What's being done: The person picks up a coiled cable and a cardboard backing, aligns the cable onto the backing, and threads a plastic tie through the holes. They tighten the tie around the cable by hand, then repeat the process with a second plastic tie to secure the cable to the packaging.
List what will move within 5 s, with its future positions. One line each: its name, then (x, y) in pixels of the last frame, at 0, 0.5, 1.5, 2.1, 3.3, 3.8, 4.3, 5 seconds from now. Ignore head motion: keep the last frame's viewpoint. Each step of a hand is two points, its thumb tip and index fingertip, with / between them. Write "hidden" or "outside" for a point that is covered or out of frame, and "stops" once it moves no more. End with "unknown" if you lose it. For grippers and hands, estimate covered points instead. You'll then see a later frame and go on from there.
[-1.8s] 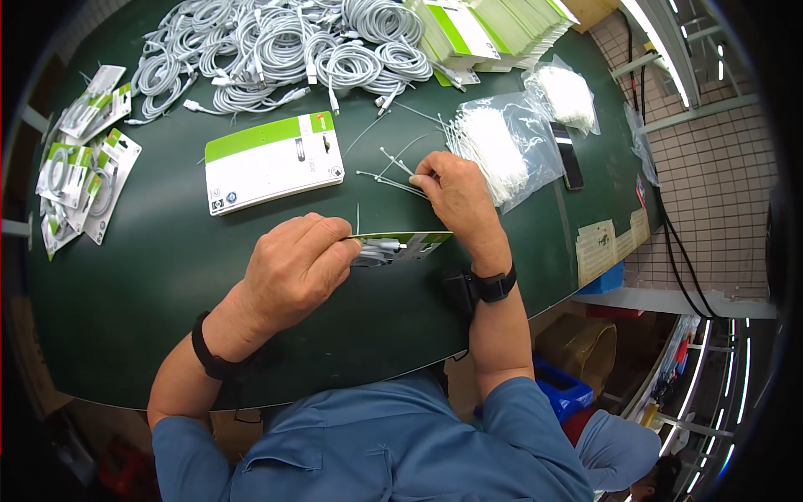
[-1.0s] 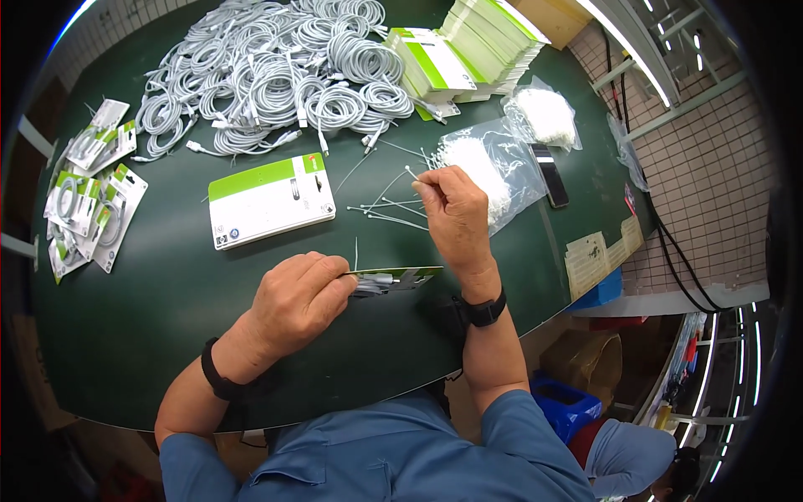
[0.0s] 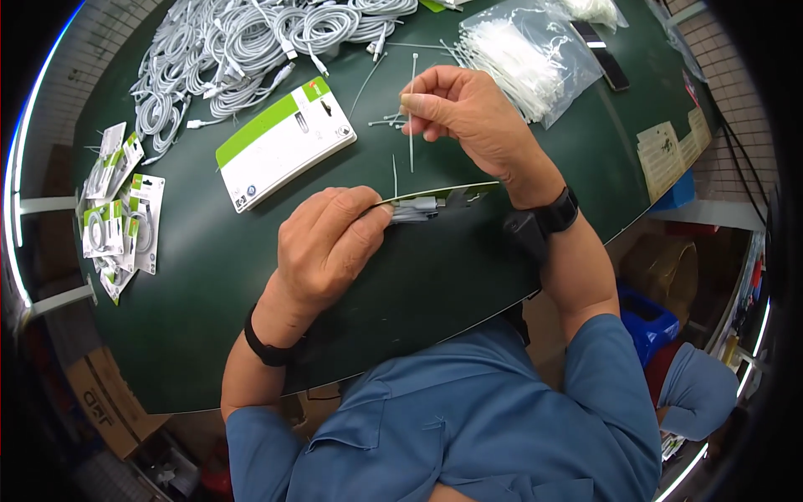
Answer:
green and white cardboard backing: (433, 198) (432, 199) (433, 199) (433, 200) (392, 225) (405, 239) stops
coiled white USB cable: (412, 211) (412, 213) (413, 213) (415, 215) (392, 224) (405, 237) stops
white plastic zip tie: (412, 112) (390, 142) (391, 185) (395, 204) (365, 166) (377, 182) (373, 176) (374, 174)
left hand: (378, 219)/(383, 208) (372, 217)/(383, 210) (377, 219)/(383, 208) (379, 219)/(379, 217) (366, 214)/(364, 201) (378, 226)/(377, 214) stops
right hand: (405, 100)/(403, 103) (381, 133)/(382, 136) (377, 164)/(382, 171) (389, 194)/(382, 189) (367, 174)/(361, 161) (368, 168)/(375, 161) (360, 167)/(369, 154) (358, 166)/(372, 152)

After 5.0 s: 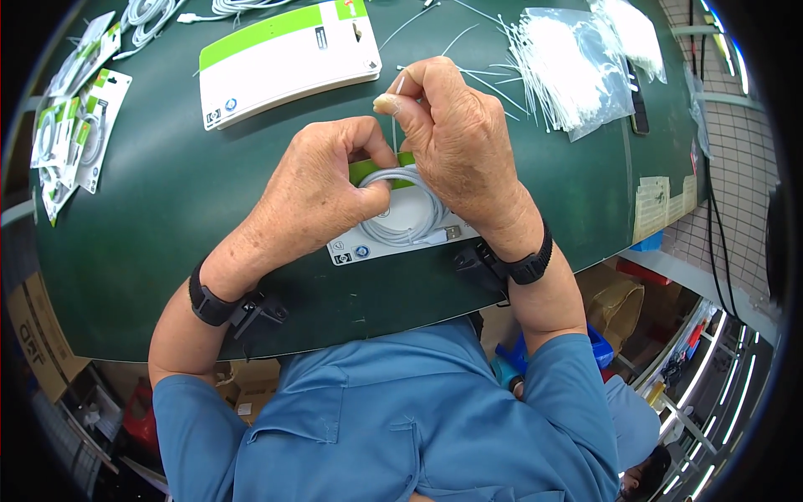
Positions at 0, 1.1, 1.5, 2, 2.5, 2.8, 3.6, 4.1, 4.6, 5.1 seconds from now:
green and white cardboard backing: (397, 208) (399, 200) (396, 189) (389, 180) (378, 176) (378, 177) (375, 181) (372, 181) (368, 179) (365, 173)
coiled white USB cable: (398, 207) (394, 203) (391, 192) (385, 183) (376, 178) (374, 179) (368, 184) (354, 191) (354, 186) (356, 178)
white plastic zip tie: (394, 120) (391, 144) (429, 190) (409, 159) (399, 150) (394, 148) (377, 143) (354, 147) (351, 142) (371, 131)
left hand: (374, 187)/(377, 173) (370, 179)/(371, 166) (373, 168)/(386, 155) (365, 160)/(378, 144) (350, 154)/(369, 134) (347, 154)/(369, 134) (361, 153)/(368, 138) (356, 161)/(351, 144) (351, 157)/(349, 140) (326, 149)/(334, 134)
right hand: (376, 106)/(401, 95) (403, 137)/(386, 121) (428, 183)/(395, 170) (423, 182)/(399, 164) (409, 165)/(414, 170) (398, 159)/(422, 166) (395, 158)/(377, 153) (375, 168)/(354, 157) (367, 174)/(366, 165) (392, 141)/(394, 108)

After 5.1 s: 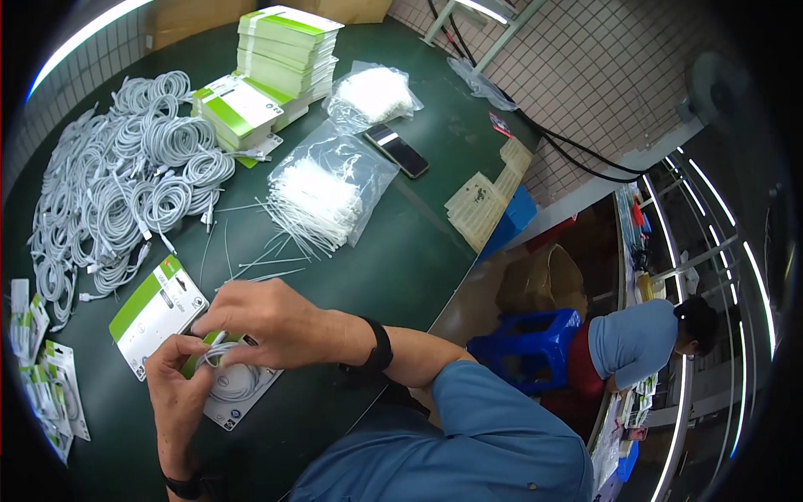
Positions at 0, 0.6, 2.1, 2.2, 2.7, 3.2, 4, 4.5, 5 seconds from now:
green and white cardboard backing: (236, 366) (264, 365) (280, 365) (282, 359) (262, 360) (216, 309) (198, 314) (203, 317) (205, 311)
coiled white USB cable: (233, 373) (254, 385) (269, 380) (271, 375) (248, 374) (217, 335) (207, 333) (217, 341) (217, 328)
white plastic zip tie: (211, 350) hidden (241, 360) (242, 359) (230, 354) (188, 327) hidden hidden hidden
left hand: (207, 364)/(204, 354) (223, 390)/(221, 383) (259, 393)/(250, 376) (257, 386)/(252, 371) (235, 380)/(230, 369) (197, 339)/(174, 309) (205, 327)/(179, 290) (213, 322)/(201, 300) (203, 317)/(189, 297)
right hand: (225, 348)/(213, 331) (231, 370)/(233, 370) (226, 346)/(232, 343) (227, 340)/(233, 338) (223, 331)/(229, 328) (254, 252)/(233, 243) (212, 323)/(199, 303) (209, 330)/(197, 301) (214, 308)/(205, 264)

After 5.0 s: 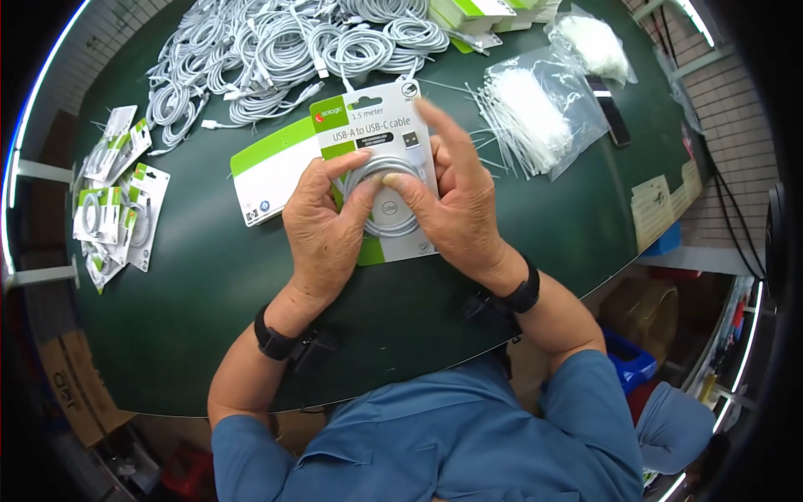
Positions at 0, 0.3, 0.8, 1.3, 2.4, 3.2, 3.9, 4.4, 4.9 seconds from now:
green and white cardboard backing: (380, 173) (380, 178) (395, 174) (398, 169) (429, 145) (367, 194) (355, 177) (241, 122) (254, 147)
coiled white USB cable: (386, 197) (383, 200) (396, 196) (393, 191) (423, 169) (385, 218) (364, 192) (251, 144) (271, 142)
left hand: (374, 179)/(366, 151) (374, 178)/(367, 155) (383, 177)/(377, 160) (386, 173)/(374, 141) (402, 196)/(371, 147) (365, 206)/(296, 99) (332, 183)/(330, 158) (206, 167)/(199, 141) (243, 167)/(228, 132)
right hand: (393, 174)/(402, 123) (389, 179)/(386, 150) (401, 172)/(410, 161) (404, 159)/(409, 141) (439, 148)/(449, 124) (401, 195)/(408, 128) (424, 151)/(429, 117) (449, 162)/(454, 153) (444, 162)/(448, 154)

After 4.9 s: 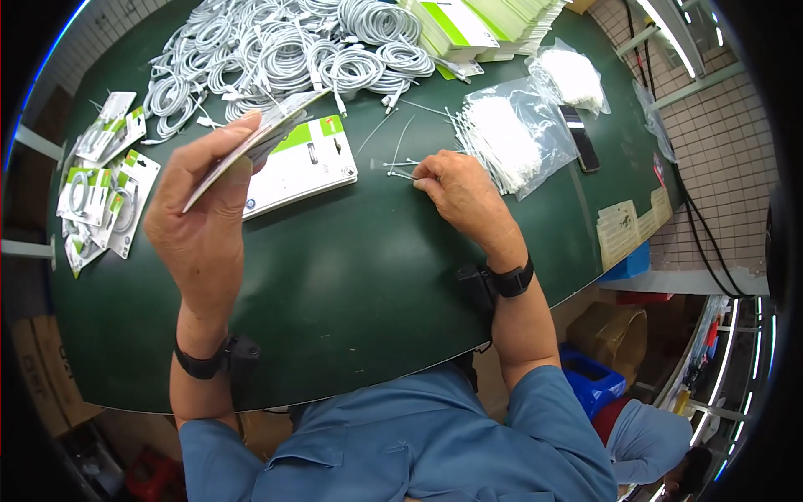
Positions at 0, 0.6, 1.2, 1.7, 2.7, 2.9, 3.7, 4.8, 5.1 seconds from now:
green and white cardboard backing: (255, 144) (295, 151) (309, 162) (326, 173) (325, 176) (336, 193) (361, 234) (357, 209) (342, 199)
coiled white USB cable: (270, 142) hidden hidden hidden hidden hidden (364, 247) (360, 216) (352, 207)
white plastic zip tie: (412, 178) (391, 160) (417, 144) (460, 205) (392, 227) (411, 229) (366, 142) (368, 215) (352, 226)
left hand: (243, 159)/(233, 128) (300, 173)/(280, 160) (321, 186)/(298, 174) (340, 206)/(324, 199) (350, 216)/(337, 208) (357, 238)/(352, 230) (340, 203)/(346, 195) (347, 201)/(343, 168) (326, 187)/(324, 157)
right hand: (418, 180)/(422, 173) (405, 167)/(404, 164) (420, 153)/(420, 147) (413, 196)/(430, 183) (377, 216)/(378, 208) (393, 233)/(390, 224) (426, 179)/(429, 165) (372, 210)/(378, 210) (356, 251)/(364, 251)

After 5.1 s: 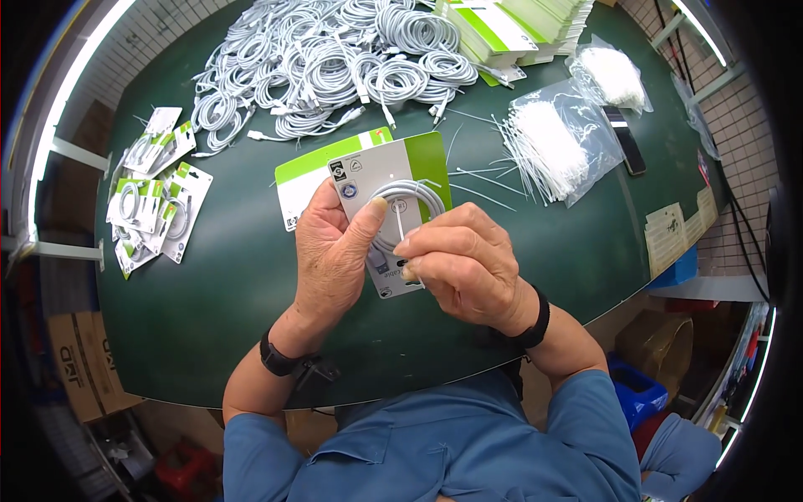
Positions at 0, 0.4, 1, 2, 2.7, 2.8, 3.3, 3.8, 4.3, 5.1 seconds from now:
green and white cardboard backing: (394, 211) (396, 213) (407, 225) hidden (425, 231) (424, 231) (421, 228) (424, 233) (427, 239) (434, 247)
coiled white USB cable: (404, 218) (405, 220) (409, 227) hidden (422, 239) (421, 239) (418, 241) (422, 246) (430, 247) (438, 258)
white plastic zip tie: (404, 238) (410, 238) (423, 252) (430, 231) (429, 230) (428, 230) (428, 229) (430, 230) (434, 230) (438, 238)
left hand: (378, 200)/(374, 170) (378, 203)/(375, 173) (392, 209)/(389, 179) unknown
right hand: (408, 261)/(416, 263) (411, 269)/(429, 270) (413, 242)/(423, 240) (438, 227)/(426, 223) (435, 225)/(429, 219) (434, 225)/(428, 219) (432, 213)/(425, 207) (435, 220)/(427, 212) (484, 186)/(483, 167) (436, 205)/(433, 204)

